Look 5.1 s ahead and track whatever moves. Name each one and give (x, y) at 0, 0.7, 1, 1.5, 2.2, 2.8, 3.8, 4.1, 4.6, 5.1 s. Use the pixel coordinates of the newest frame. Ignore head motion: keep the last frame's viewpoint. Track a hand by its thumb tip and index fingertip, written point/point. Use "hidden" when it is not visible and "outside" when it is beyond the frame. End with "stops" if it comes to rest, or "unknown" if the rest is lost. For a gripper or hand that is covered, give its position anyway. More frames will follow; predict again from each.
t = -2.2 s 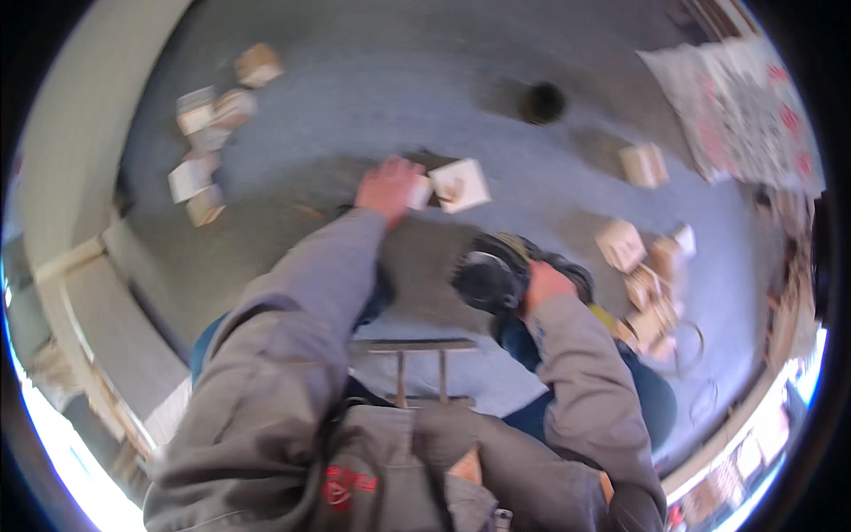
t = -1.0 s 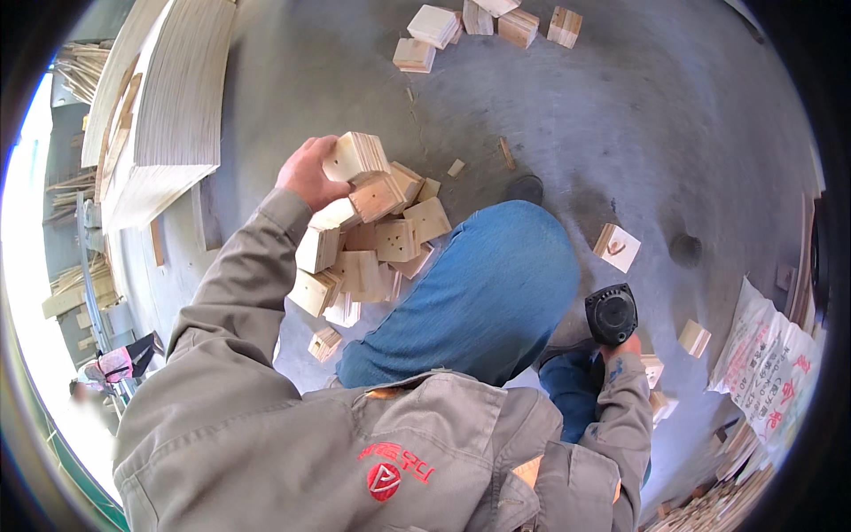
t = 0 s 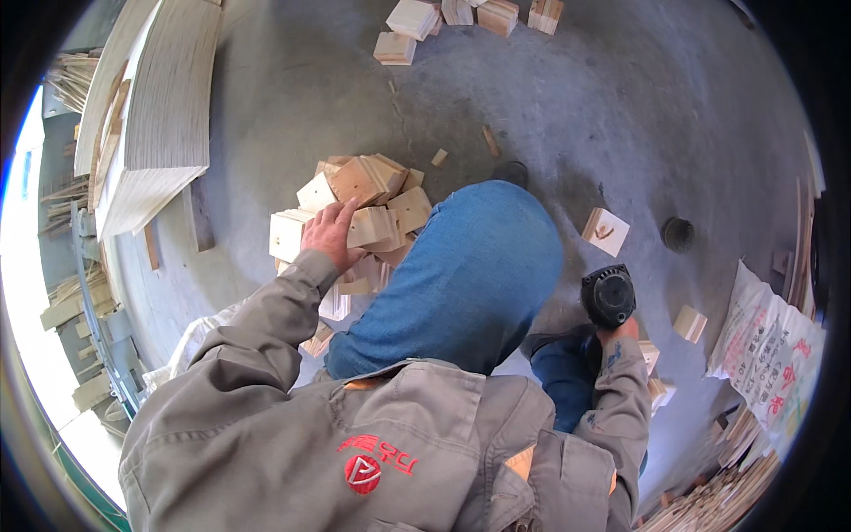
yellow and black nail gun: (608, 297) (600, 291) (590, 289) (616, 309) (657, 276) (663, 291) (594, 303) stops
plywood block with a dark knot: (605, 231) (605, 231) (605, 231) (605, 231) (605, 231) (605, 231) (605, 231) (613, 234) (624, 206) (607, 211)
left hand: (360, 250)/(355, 201) (623, 103)/(639, 62) (738, 203)/(744, 170) (735, 158)/(721, 127) (731, 103)/(706, 80) (716, 107)/(698, 81) (587, 233)/(608, 214) (590, 247)/(610, 233) (608, 216)/(617, 187) (593, 210)/(587, 202)
right hand: (602, 325)/(606, 311) (599, 326)/(600, 315) (592, 324)/(597, 312) (601, 342)/(611, 321) (650, 283)/(653, 264) (639, 318)/(657, 293) (595, 330)/(604, 323) stops

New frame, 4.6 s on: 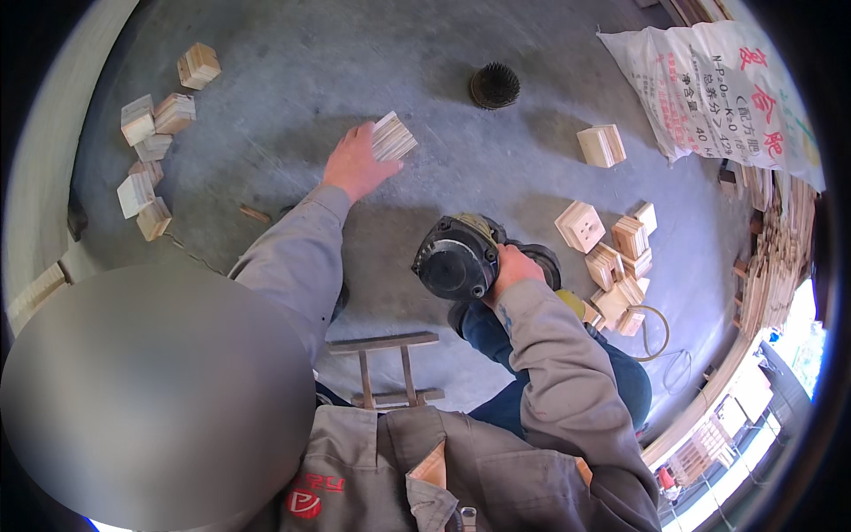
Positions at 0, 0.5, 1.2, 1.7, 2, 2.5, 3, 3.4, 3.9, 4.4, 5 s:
yellow and black nail gun: (460, 257) (452, 253) (457, 244) (469, 227) (481, 216) (499, 187) (462, 169) (492, 153) (492, 213) (463, 219) (465, 238)
plywood block with a dark knot: (391, 138) (389, 154) (385, 171) (385, 171) (385, 171) (385, 171) (385, 171) (385, 171) (385, 171) (385, 171) (386, 158)
left hand: (387, 163)/(371, 127) (377, 167)/(371, 163) (347, 124)/(346, 127) (118, 176)/(162, 108) (58, 197)/(80, 136) (64, 210)/(68, 159) (60, 219)/(63, 172) (88, 192)/(88, 151) (171, 157)/(158, 119) (321, 192)/(308, 150) (383, 184)/(367, 138)
right hand: (483, 283)/(495, 256) (483, 281)/(492, 254) (485, 268)/(491, 247) (491, 255)/(488, 240) (501, 255)/(500, 238) (492, 240)/(484, 195) (462, 207)/(459, 163) (487, 221)/(487, 165) (504, 253)/(506, 234) (488, 249)/(490, 240) (489, 258)/(493, 244)

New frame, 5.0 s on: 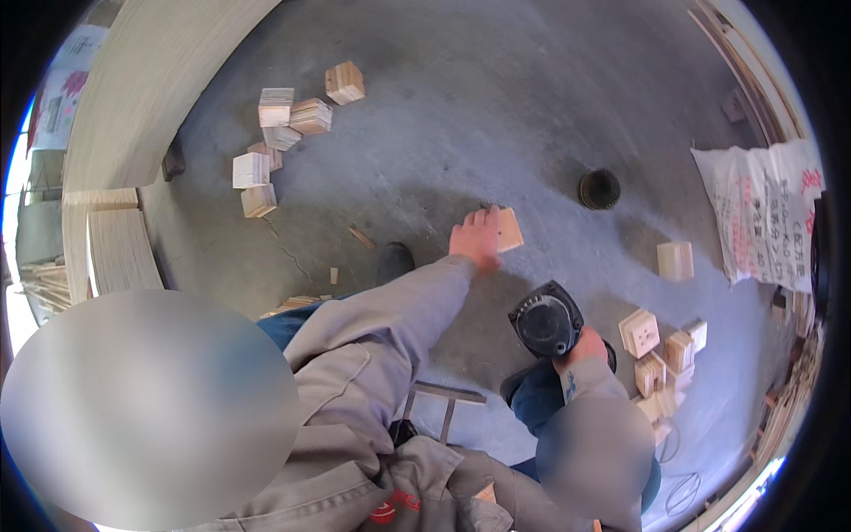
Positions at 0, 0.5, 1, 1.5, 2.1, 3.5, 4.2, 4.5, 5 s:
yellow and black nail gun: (547, 321) (554, 315) (566, 312) (567, 315) (570, 319) (544, 299) (542, 284) (565, 271) (561, 264)
plywood block with a dark knot: (503, 230) (420, 160) (285, 223) (306, 283) (287, 281) stops
small wooden stool: (439, 407) (439, 407) (439, 407) (439, 407) (439, 407) (439, 407) (435, 404) (438, 403) (453, 327)
left hand: (492, 252)/(491, 208) (411, 184)/(414, 137) (273, 239)/(278, 204) (295, 297)/(304, 270) (300, 229)/(289, 206) (331, 220)/(333, 186) (458, 463)/(459, 449) (460, 461)/(458, 455) (488, 380)/(475, 375)
right hand: (561, 343)/(568, 332) (560, 342)/(570, 330) (568, 337)/(573, 326) (566, 339)/(572, 326) (569, 336)/(574, 326) (566, 333)/(569, 323) (567, 322)/(571, 311) (598, 302)/(592, 293) (585, 300)/(589, 291)

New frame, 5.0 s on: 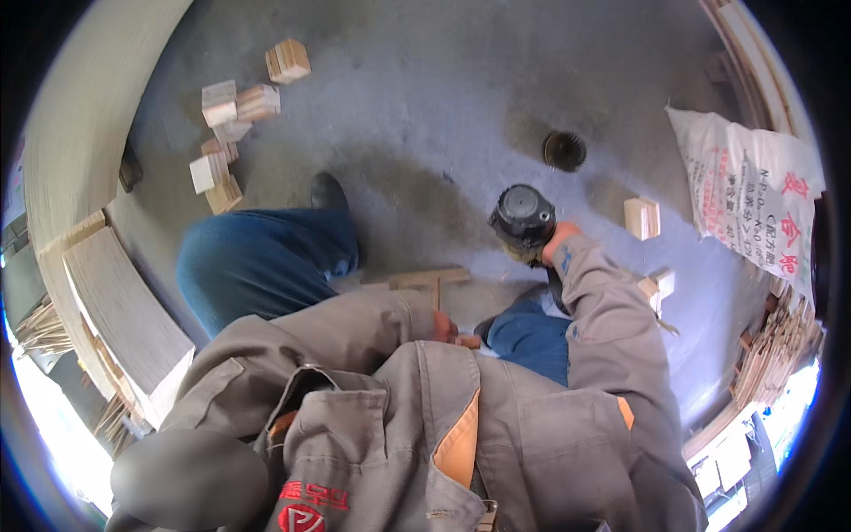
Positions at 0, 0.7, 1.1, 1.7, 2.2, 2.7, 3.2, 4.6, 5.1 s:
yellow and black nail gun: (523, 222) (489, 184) (466, 161) (447, 153) (481, 156) (460, 113) (458, 147) (442, 153) (442, 153)
small wooden stool: (425, 293) hidden hidden hidden (405, 277) stops
pale plywood block: (209, 172) (209, 172) (209, 172) (209, 172) (209, 172) (209, 172) (209, 172) (211, 169) (292, 155)
left hand: (462, 341)/(452, 334) (410, 300)/(415, 256) (371, 313)/(376, 276) (270, 264)/(238, 209) (290, 253)/(282, 200) (302, 252)/(293, 202) (309, 255)/(293, 216) (226, 177)/(195, 178) (295, 178)/(277, 149)
right hand: (547, 258)/(551, 247) (524, 236)/(535, 222) (503, 209)/(515, 193) (494, 197)/(503, 180) (491, 178)/(492, 161) (481, 139)/(491, 105) (472, 185)/(478, 142) (639, 187)/(660, 142) (614, 192)/(630, 145)

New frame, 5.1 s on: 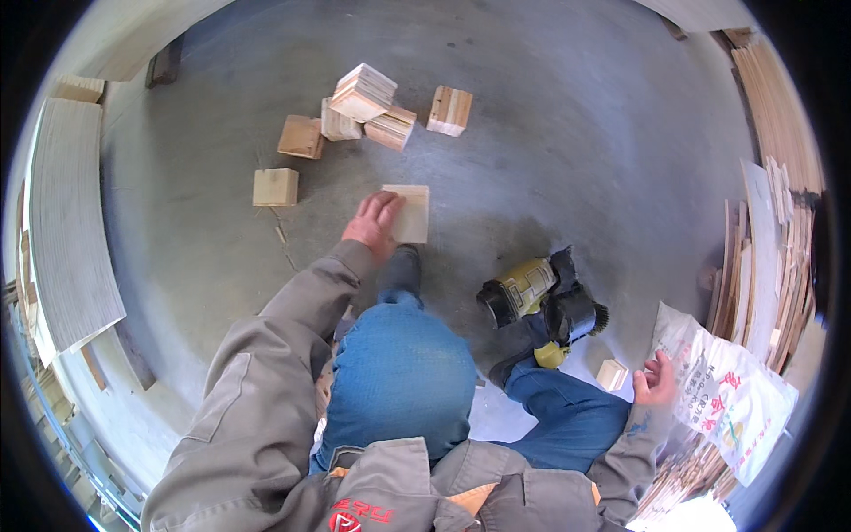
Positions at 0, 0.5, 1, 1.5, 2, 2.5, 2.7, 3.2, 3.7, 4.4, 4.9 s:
pale plywood block: (406, 214) (461, 234) stops
plywood block with a small dark spot: (363, 93) (363, 93) (370, 96) (388, 117) (413, 202) (418, 210) stops
tan plywood block: (275, 188) (275, 188) (275, 188) (275, 188) (275, 188) (275, 186) (273, 188) (328, 198) (340, 191) (367, 215) (367, 215)
left hand: (390, 236)/(400, 199) (427, 214)/(433, 166) (355, 105)/(374, 63) (354, 99)/(366, 110) (401, 204)/(383, 199) (289, 196)/(245, 172) (288, 201)/(250, 183) (335, 227)/(300, 193) (337, 189)/(322, 194) (376, 162)/(385, 118) (378, 143)/(382, 112)
right hand: (640, 376)/(660, 352) (630, 383)/(648, 358) (626, 387)/(643, 362) (625, 390)/(641, 363) (625, 387)/(639, 360) (627, 387)/(641, 359) (625, 387)/(639, 359) (625, 383)/(639, 357) (624, 386)/(638, 359) stops

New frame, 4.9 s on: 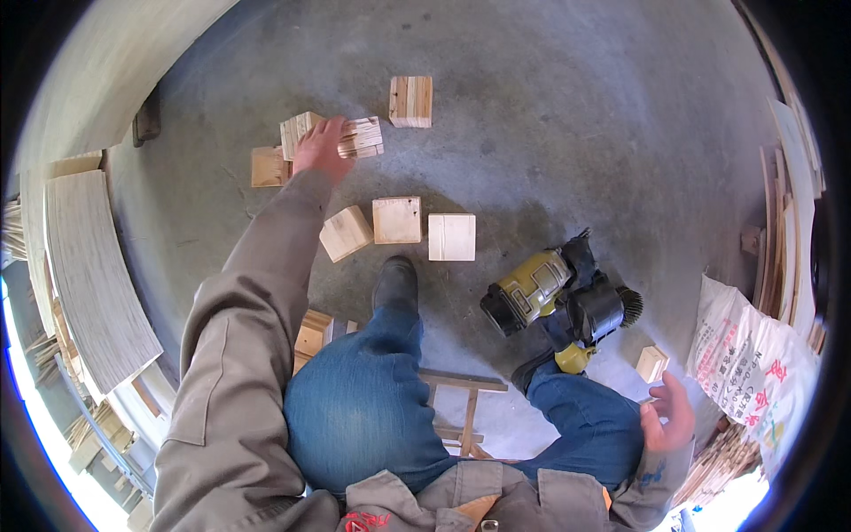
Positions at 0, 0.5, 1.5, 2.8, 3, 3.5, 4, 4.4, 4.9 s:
plywood block with a notch: (359, 137) (349, 150) (617, 454) (542, 385) (533, 371) (551, 368) (566, 358) (588, 351) (598, 353)
left hand: (348, 154)/(344, 121) (334, 216)/(305, 125) (566, 496)/(626, 409) (521, 286)/(551, 312) (493, 266)/(532, 295) (490, 292)/(547, 314) (508, 302)/(549, 314) (511, 313)/(562, 322) (549, 365)/(563, 340)
right hand: (647, 410)/(668, 373) (646, 406)/(673, 372) (586, 483)/(656, 436) (564, 467)/(581, 406) (555, 464)/(574, 400) (591, 420)/(574, 373) (632, 379)/(581, 356) (645, 359)/(590, 344) (624, 365)/(595, 355)

